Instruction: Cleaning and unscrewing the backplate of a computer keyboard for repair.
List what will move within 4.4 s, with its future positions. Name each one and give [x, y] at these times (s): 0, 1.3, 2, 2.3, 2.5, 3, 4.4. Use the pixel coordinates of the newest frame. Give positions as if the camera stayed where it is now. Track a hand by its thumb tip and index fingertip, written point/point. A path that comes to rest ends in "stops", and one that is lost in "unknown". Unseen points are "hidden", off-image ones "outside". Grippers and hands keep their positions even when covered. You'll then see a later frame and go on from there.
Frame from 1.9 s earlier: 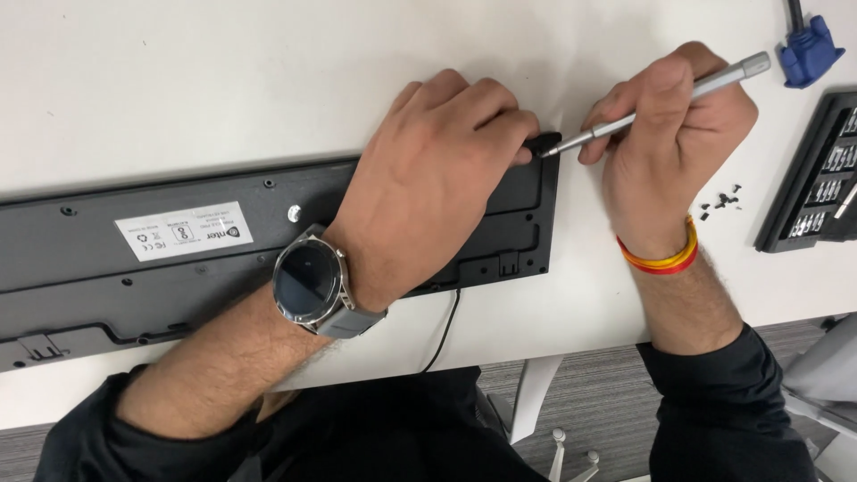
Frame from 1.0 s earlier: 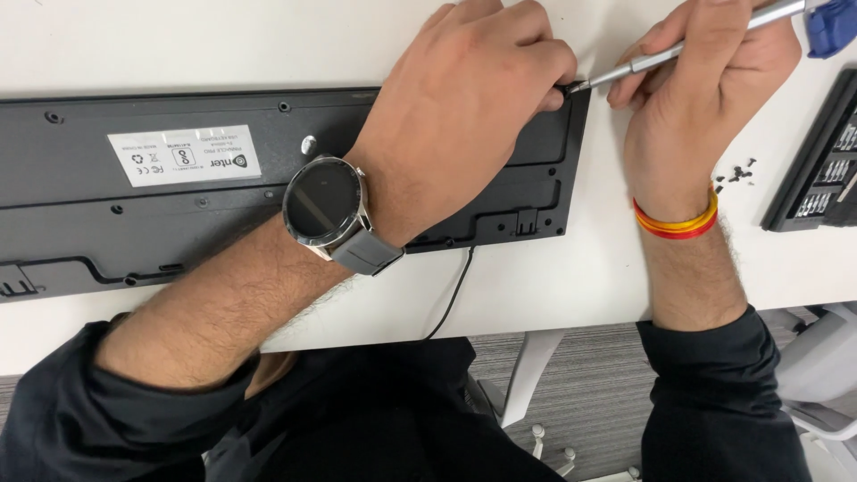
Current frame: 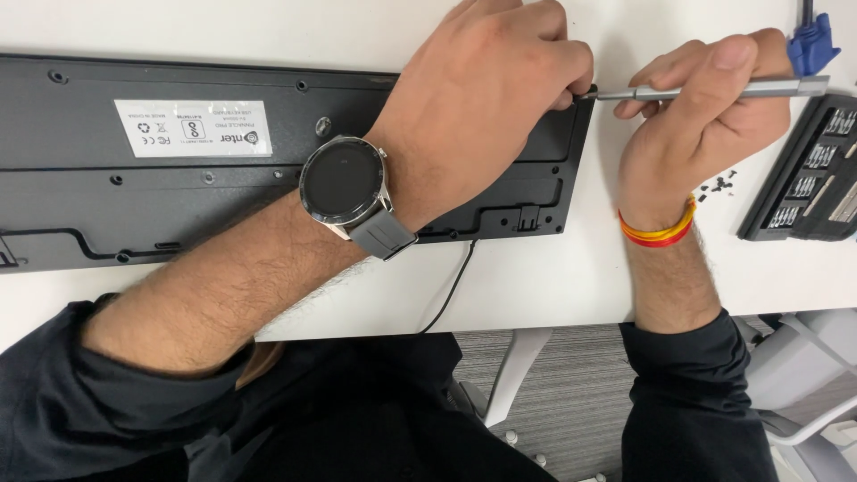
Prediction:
silver precision screwdriver: [710, 91] [710, 110] [709, 108] [706, 98] [699, 93] [705, 106] [717, 59]
left hand: [569, 88]/[562, 79] [585, 102]/[578, 93] [583, 96]/[570, 90] [587, 100]/[573, 87] [587, 98]/[576, 85] [582, 103]/[574, 90] [586, 100]/[575, 46]
right hand: [732, 64]/[680, 74] [751, 78]/[690, 99] [742, 73]/[687, 97] [737, 62]/[683, 88] [723, 58]/[674, 81] [730, 72]/[686, 90] [711, 30]/[688, 36]

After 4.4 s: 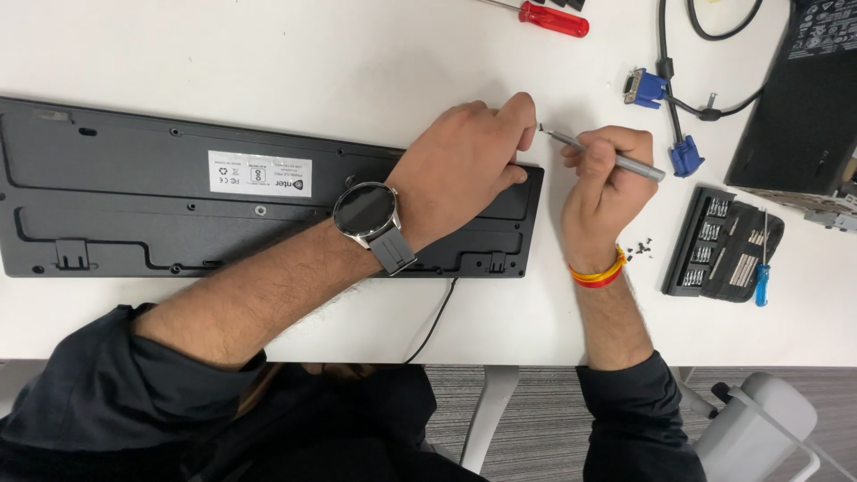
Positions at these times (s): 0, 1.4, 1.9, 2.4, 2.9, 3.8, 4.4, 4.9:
silver precision screwdriver: [605, 154] [609, 157] [603, 164] [603, 173] [602, 175] [606, 181] [601, 173] [622, 170]
left hand: [524, 177]/[514, 141] [518, 173]/[519, 166] [517, 168]/[529, 161] [518, 166]/[511, 165] [519, 167]/[512, 164] [517, 168]/[507, 164] [518, 168]/[506, 161] [519, 171]/[520, 142]
right hand: [598, 136]/[586, 139] [618, 139]/[589, 159] [608, 145]/[587, 153] [608, 159]/[588, 162] [601, 165]/[586, 163] [613, 175]/[597, 165] [604, 161]/[589, 159] [636, 156]/[611, 157]

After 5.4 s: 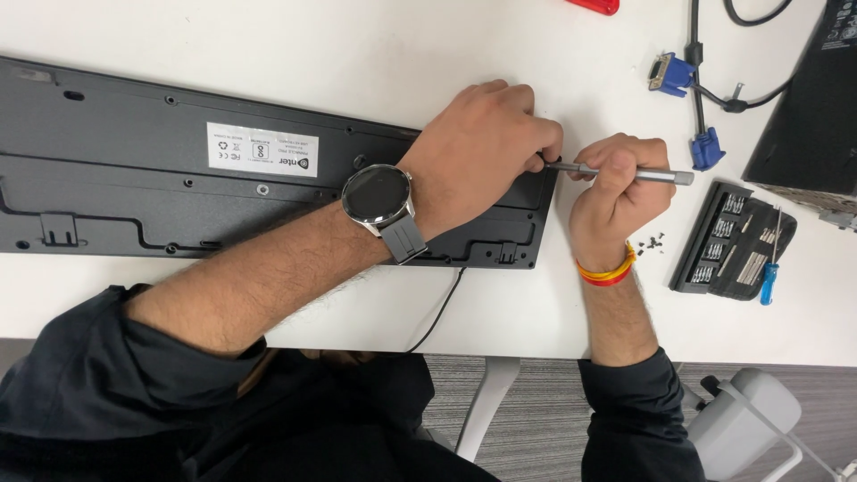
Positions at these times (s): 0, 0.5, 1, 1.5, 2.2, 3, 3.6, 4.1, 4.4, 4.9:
silver precision screwdriver: [623, 173] [633, 171] [628, 174] [627, 172] [629, 168] [619, 166] [602, 176] [614, 175] hidden hidden
left hand: [536, 159]/[538, 154] [540, 157]/[531, 157] [540, 160]/[532, 153] [538, 156]/[528, 153] [539, 162]/[531, 150] [527, 153]/[521, 156] [532, 159]/[520, 154] [703, 252]/[736, 200] [688, 252]/[699, 231] [707, 228]/[705, 205]
right hand: [625, 151]/[606, 157] [643, 153]/[619, 155] [633, 160]/[611, 157] [635, 159]/[614, 156] [628, 156]/[611, 149] [617, 148]/[601, 152] [588, 156]/[582, 160] [533, 155]/[546, 152] [538, 167]/[555, 141] [554, 163]/[565, 158]

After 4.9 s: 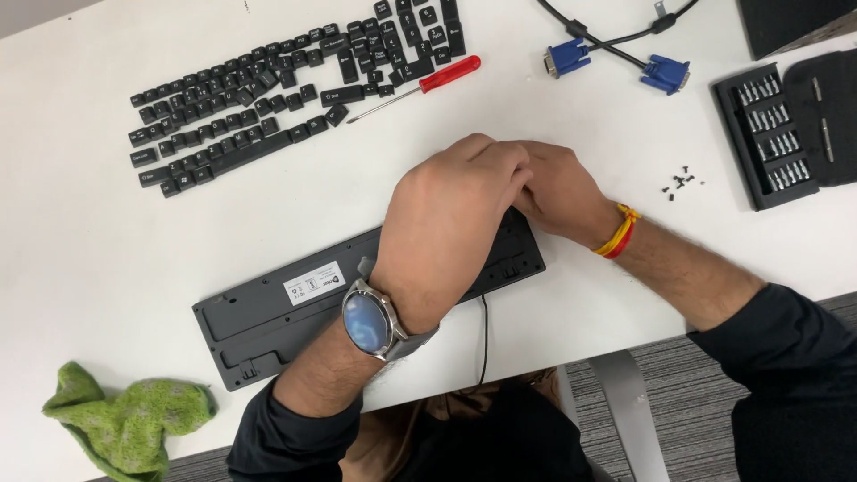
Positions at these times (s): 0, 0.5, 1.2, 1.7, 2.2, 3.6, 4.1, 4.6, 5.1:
left hand: [524, 175]/[510, 163] [495, 189]/[508, 164] [504, 196]/[524, 180] [498, 199]/[511, 178] [520, 194]/[514, 189] [510, 190]/[511, 162] [494, 193]/[515, 157] [490, 195]/[507, 170] [501, 197]/[518, 177]
right hand: [499, 179]/[503, 172] [502, 183]/[504, 173] [504, 186]/[500, 172] [503, 195]/[506, 170] [502, 183]/[517, 176] [507, 179]/[515, 170] [508, 184]/[505, 170] [504, 181]/[516, 169] [520, 181]/[522, 179]

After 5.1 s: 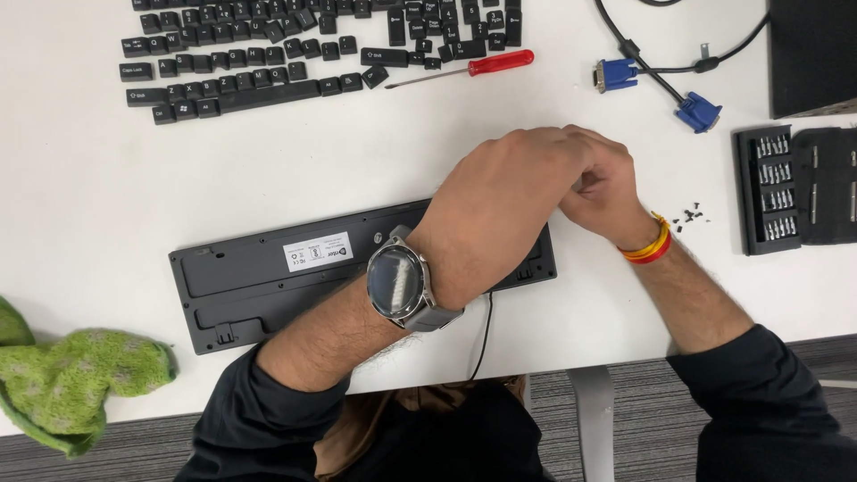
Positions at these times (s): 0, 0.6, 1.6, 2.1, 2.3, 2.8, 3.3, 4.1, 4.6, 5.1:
left hand: [550, 186]/[571, 168] [521, 191]/[541, 173] [531, 184]/[544, 174] [532, 189]/[546, 186] [540, 199]/[554, 199] [558, 186]/[586, 162] [542, 186]/[570, 164] [539, 186]/[568, 169] [552, 179]/[587, 148] [559, 179]/[569, 166]

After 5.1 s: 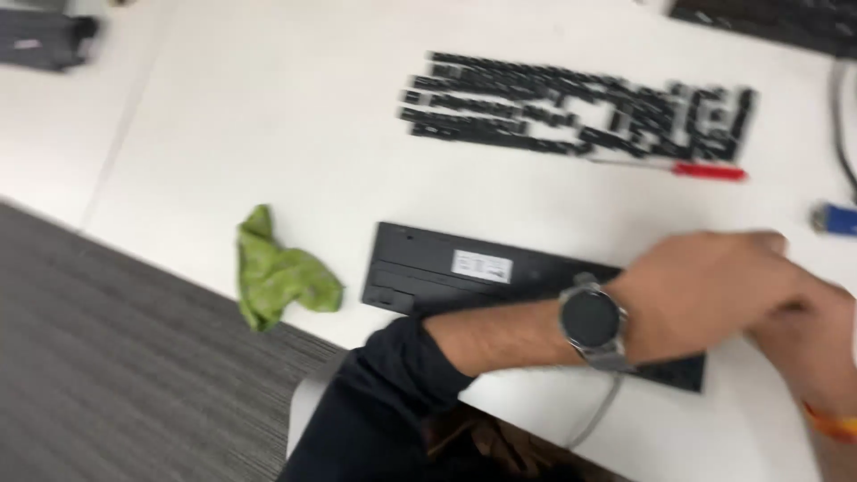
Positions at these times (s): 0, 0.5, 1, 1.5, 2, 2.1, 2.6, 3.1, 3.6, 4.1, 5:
left hand: [761, 297]/[776, 291] [747, 319]/[760, 303] [718, 306]/[771, 303] [745, 299]/[734, 303] [745, 291]/[758, 292] [762, 299]/[784, 288] [754, 289]/[763, 284] [754, 296]/[770, 280] [728, 297]/[757, 278] [744, 289]/[789, 265] [726, 291]/[751, 293]
right hand: [732, 304]/[739, 293] [712, 299]/[722, 279] [717, 311]/[715, 297] [720, 300]/[748, 303] [733, 298]/[749, 304] [732, 296]/[753, 300] [728, 303]/[751, 302] [738, 295]/[762, 306] [745, 303]/[777, 286] [716, 303]/[743, 276] [718, 301]/[737, 304]

